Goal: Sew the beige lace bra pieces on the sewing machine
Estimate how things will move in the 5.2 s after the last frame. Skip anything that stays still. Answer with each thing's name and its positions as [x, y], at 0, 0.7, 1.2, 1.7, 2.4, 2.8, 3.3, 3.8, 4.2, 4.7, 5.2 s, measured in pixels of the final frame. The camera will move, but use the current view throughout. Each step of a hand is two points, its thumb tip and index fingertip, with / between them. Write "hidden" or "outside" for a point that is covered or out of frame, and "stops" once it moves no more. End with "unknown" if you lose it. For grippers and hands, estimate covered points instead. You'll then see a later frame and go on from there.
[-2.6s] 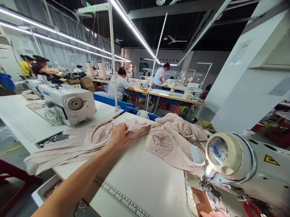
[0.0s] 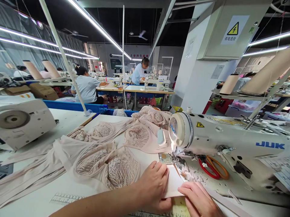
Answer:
beige lace bra piece: [108, 164] [111, 161] [114, 161] [114, 159] [117, 158] [115, 157] [115, 156] [114, 154] [116, 154] [116, 150] [127, 157]
left hand: [172, 201]/[167, 179] [169, 182]/[171, 169] [173, 179]/[172, 169] [168, 173]/[171, 165] [171, 176]/[173, 177] [168, 167]/[169, 169] [166, 165]/[169, 166] [164, 162]/[168, 165] [157, 159]/[167, 156] [125, 165]/[121, 166] [125, 133]/[126, 133]
right hand: [189, 193]/[179, 190] [195, 197]/[180, 190] [197, 195]/[183, 187] [188, 187]/[180, 189] [187, 187]/[176, 178] [182, 180]/[174, 172] [183, 183]/[173, 173] [183, 182]/[173, 175] [188, 185]/[176, 176] [173, 197]/[164, 189] [166, 194]/[168, 202]

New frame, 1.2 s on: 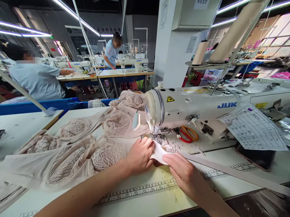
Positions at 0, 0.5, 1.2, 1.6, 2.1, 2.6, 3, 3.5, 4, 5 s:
beige lace bra piece: [88, 160] [89, 158] [92, 156] [90, 155] [89, 154] [89, 153] [91, 152] [89, 148] [105, 151] [110, 142]
left hand: [155, 156]/[154, 147] [150, 152]/[153, 144] [152, 155]/[154, 155] [149, 147]/[152, 148] [147, 146]/[151, 146] [146, 144]/[150, 145] [138, 143]/[147, 138] [104, 159]/[99, 162] [101, 127]/[103, 126] [149, 128]/[149, 129]
right hand: [174, 163]/[162, 161] [167, 159]/[160, 163] [165, 159]/[157, 154] [162, 155]/[155, 149] [162, 156]/[154, 151] [163, 156]/[155, 152] [167, 158]/[156, 153] [154, 172]/[146, 168] [145, 173]/[149, 178] unknown

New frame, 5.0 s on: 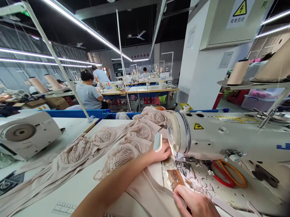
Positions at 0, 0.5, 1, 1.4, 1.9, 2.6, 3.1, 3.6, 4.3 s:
beige lace bra piece: [129, 156] [126, 163] [121, 164] [130, 172] [132, 171] [137, 165] [136, 164] [136, 159] [138, 156]
left hand: [171, 151]/[171, 151] [167, 199]/[175, 193] [160, 208]/[166, 181] [168, 210]/[172, 190] [174, 201]/[180, 183] [170, 192]/[179, 175] [169, 190]/[180, 175] [176, 184]/[175, 185] [173, 171]/[173, 173]

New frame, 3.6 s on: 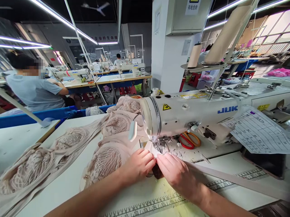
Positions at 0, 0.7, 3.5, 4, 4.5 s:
beige lace bra piece: [109, 157] [111, 153] [114, 134] stops
beige lace bra piece: [51, 151] [51, 151] hidden [89, 165] [85, 173]
left hand: [154, 163]/[154, 164] [151, 153]/[152, 154] unknown

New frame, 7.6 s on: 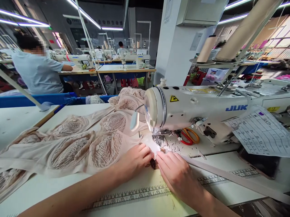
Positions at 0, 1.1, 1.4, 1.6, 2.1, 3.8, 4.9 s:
beige lace bra piece: [88, 151] [89, 147] [90, 147] [87, 146] [88, 146] [106, 153] [107, 155]
left hand: [150, 158]/[151, 160] [145, 147]/[151, 148] [144, 143]/[148, 143] [140, 143]/[149, 140] [107, 159]/[104, 159] [146, 132]/[148, 135] [148, 175]/[152, 157]
right hand: [164, 163]/[155, 158] [162, 159]/[154, 154] [162, 159]/[154, 154] [164, 160]/[154, 154] [159, 166]/[149, 164] [162, 159]/[156, 161] [175, 171]/[163, 171]

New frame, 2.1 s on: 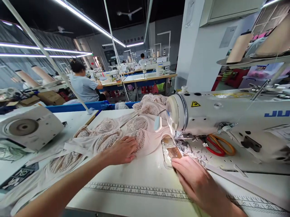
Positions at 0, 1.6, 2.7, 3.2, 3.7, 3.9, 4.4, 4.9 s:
beige lace bra piece: [120, 142] [134, 149] [134, 151] [135, 151] [135, 148] [135, 148] [135, 147] [135, 145]
left hand: [134, 156]/[131, 154] [168, 135]/[171, 139] [172, 177]/[175, 161] [176, 171]/[177, 154] [176, 167]/[177, 150] [175, 165]/[177, 150] [174, 163]/[177, 148] [172, 158]/[175, 149]
right hand: [183, 170]/[172, 166] [186, 164]/[179, 165] [201, 178]/[187, 176] [203, 173]/[188, 169] [201, 171]/[188, 167] [201, 169]/[187, 166] [199, 169]/[186, 166] [189, 162]/[181, 160]

